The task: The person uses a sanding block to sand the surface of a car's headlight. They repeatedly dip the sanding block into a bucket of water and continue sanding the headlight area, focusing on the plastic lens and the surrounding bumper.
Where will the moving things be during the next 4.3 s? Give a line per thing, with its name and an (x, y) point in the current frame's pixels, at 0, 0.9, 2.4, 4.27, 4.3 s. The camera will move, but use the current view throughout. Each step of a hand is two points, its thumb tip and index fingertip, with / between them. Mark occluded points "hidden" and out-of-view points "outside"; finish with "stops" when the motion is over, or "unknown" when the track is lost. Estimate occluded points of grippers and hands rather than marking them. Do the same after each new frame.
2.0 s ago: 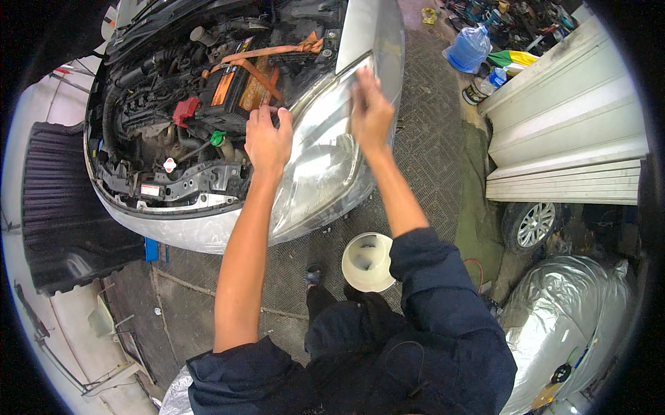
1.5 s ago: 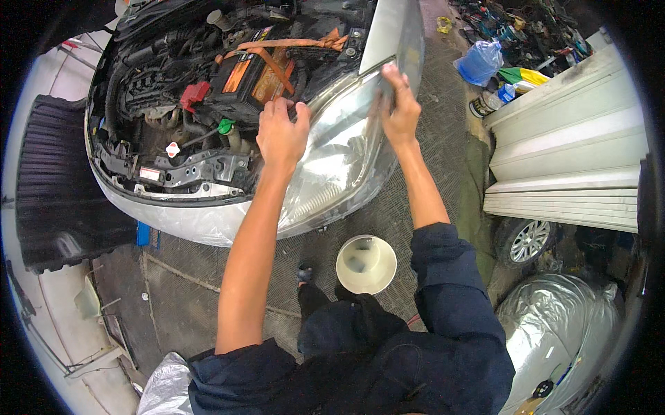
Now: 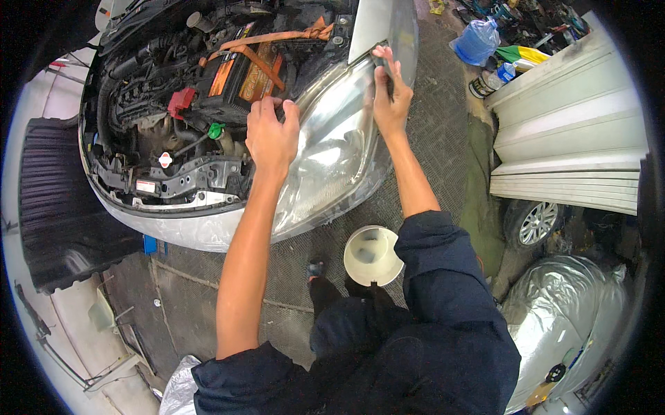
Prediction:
dark gray sandpaper sheet: (384, 73) (398, 72) (399, 46) (365, 108) (368, 113)
left hand: (289, 105)/(276, 106) (288, 104)/(278, 105) (284, 104)/(274, 106) (250, 129)/(242, 132) (250, 129)/(242, 132)
right hand: (376, 82)/(376, 60) (383, 89)/(373, 107) (406, 48)/(400, 61) (361, 114)/(377, 77) (362, 117)/(378, 80)

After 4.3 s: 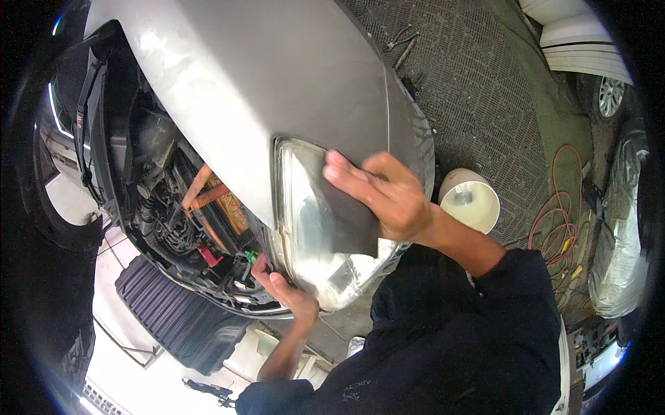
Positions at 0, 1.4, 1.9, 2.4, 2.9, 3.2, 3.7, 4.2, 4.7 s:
dark gray sandpaper sheet: (352, 216) (365, 249) (345, 221) (350, 233) (327, 218) (358, 187) (319, 225) (339, 195) (339, 194)
left hand: (270, 275)/(268, 255) (266, 285)/(265, 262) (268, 287)/(267, 265) (267, 287)/(264, 265) (270, 283)/(267, 261) (273, 281)/(273, 259) (275, 278)/(273, 255) (284, 272)/(278, 251) (288, 268)/(281, 247)
right hand: (353, 202)/(329, 163) (347, 223)/(325, 197) (339, 203)/(323, 180) (336, 201)/(319, 178) (322, 203)/(297, 183) (327, 172)/(314, 134) (320, 205)/(292, 196) (344, 165)/(307, 158) (348, 159)/(305, 148)

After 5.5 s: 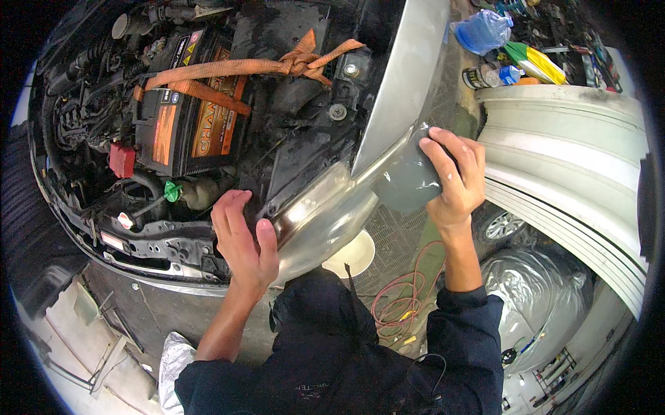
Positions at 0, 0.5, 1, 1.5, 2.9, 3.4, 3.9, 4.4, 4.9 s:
dark gray sandpaper sheet: (407, 174) (396, 178) (404, 170) (459, 160) (428, 149) (434, 145) (428, 148) stops
right hand: (422, 165)/(425, 138) (406, 168)/(406, 138) (419, 162)/(411, 134) (474, 170)/(479, 154) (411, 175)/(399, 158) (409, 173)/(392, 153) (403, 179)/(382, 163) (401, 180)/(380, 163) (394, 179)/(374, 168)

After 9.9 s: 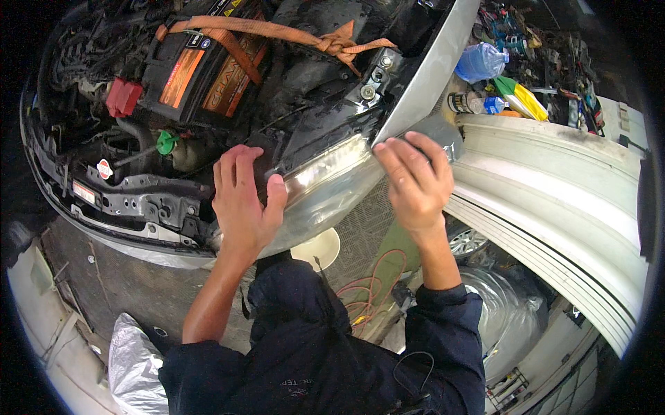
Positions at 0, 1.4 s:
dark gray sandpaper sheet: (429, 140) (479, 194)
right hand: (395, 165)/(385, 146) (494, 168)/(498, 160)

